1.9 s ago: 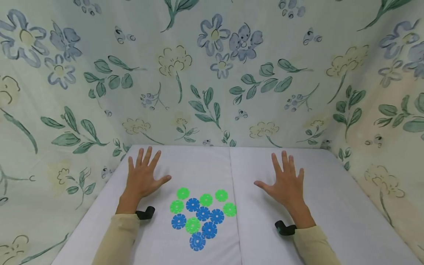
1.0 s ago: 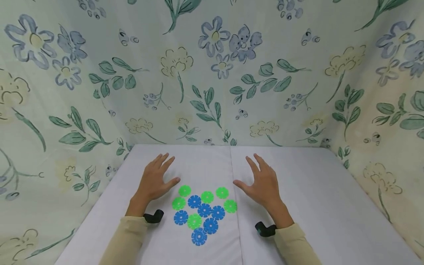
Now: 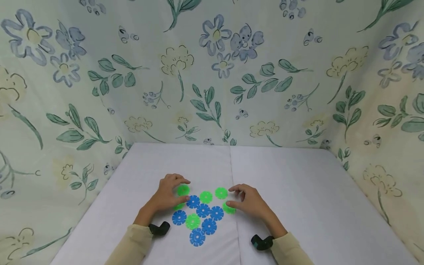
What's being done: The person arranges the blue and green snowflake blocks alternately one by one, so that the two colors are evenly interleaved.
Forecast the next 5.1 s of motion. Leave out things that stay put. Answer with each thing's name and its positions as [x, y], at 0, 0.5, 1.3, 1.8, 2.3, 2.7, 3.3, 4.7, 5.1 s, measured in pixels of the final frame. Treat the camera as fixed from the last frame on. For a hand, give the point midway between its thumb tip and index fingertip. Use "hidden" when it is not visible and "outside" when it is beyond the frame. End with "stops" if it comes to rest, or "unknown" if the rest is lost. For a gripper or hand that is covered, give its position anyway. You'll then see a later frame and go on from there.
blue snowflake block: [193, 202] [193, 202] [193, 202] [193, 202] [192, 200] [190, 194] [181, 180] [166, 173] [161, 172]
left hand: [193, 191] [197, 200] [198, 203] [198, 204] [197, 202] [193, 195] [184, 182] [168, 173] [163, 173]
right hand: [231, 198] [232, 208] stops

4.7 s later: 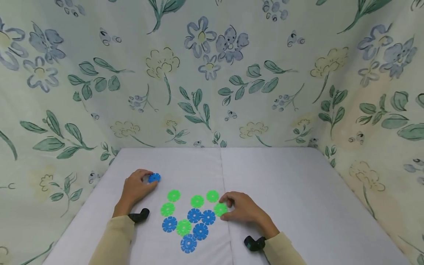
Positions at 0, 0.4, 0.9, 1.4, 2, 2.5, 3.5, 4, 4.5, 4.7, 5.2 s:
green snowflake block: [221, 210] [221, 210] [221, 210] [221, 210] [221, 210] [219, 209] [221, 207] [216, 201] [200, 184] [194, 176] [186, 170]
right hand: [224, 212] [223, 211] [223, 211] [225, 211] [224, 212] [223, 212] [225, 209] [219, 204] [203, 186] [197, 178] [189, 171]

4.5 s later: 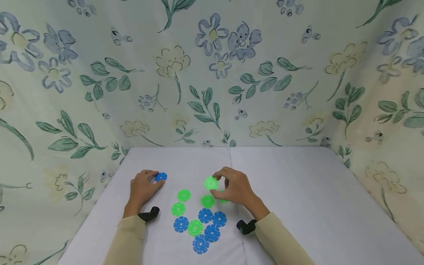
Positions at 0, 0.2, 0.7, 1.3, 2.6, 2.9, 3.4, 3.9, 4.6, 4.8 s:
green snowflake block: [211, 184] [205, 176] [197, 170] [181, 166] [173, 175] stops
right hand: [215, 186] [208, 179] [200, 171] [184, 167] [176, 176] [177, 177] [176, 178] [178, 174] [195, 168] [204, 170]

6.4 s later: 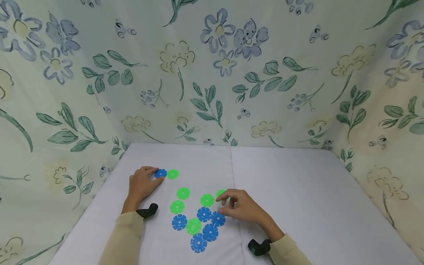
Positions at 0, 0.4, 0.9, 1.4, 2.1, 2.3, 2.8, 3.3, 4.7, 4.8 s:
right hand: [221, 208] [221, 213] [222, 218] [221, 220] [222, 222] [222, 222] [223, 223] [223, 223] [223, 217] [223, 216]

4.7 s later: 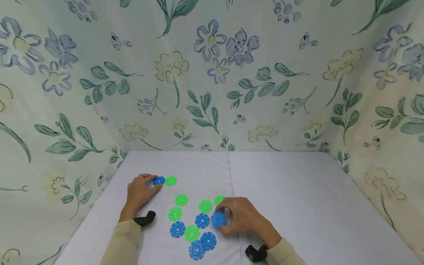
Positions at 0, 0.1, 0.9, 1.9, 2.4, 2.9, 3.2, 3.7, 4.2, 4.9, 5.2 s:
blue snowflake block: [219, 219] [219, 219] [213, 198] [193, 172] [185, 170] [185, 173] [184, 174] [183, 179] stops
right hand: [220, 222] [220, 221] [215, 201] [195, 173] [188, 171] [187, 173] [187, 176] [186, 180] stops

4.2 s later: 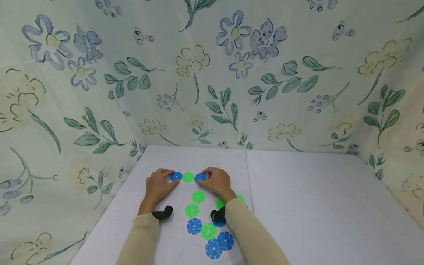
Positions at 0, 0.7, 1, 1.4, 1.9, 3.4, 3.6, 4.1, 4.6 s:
right hand: [203, 178] [202, 179] [202, 179] [203, 175] [210, 171] [240, 177] [241, 180] [243, 187] [243, 193]

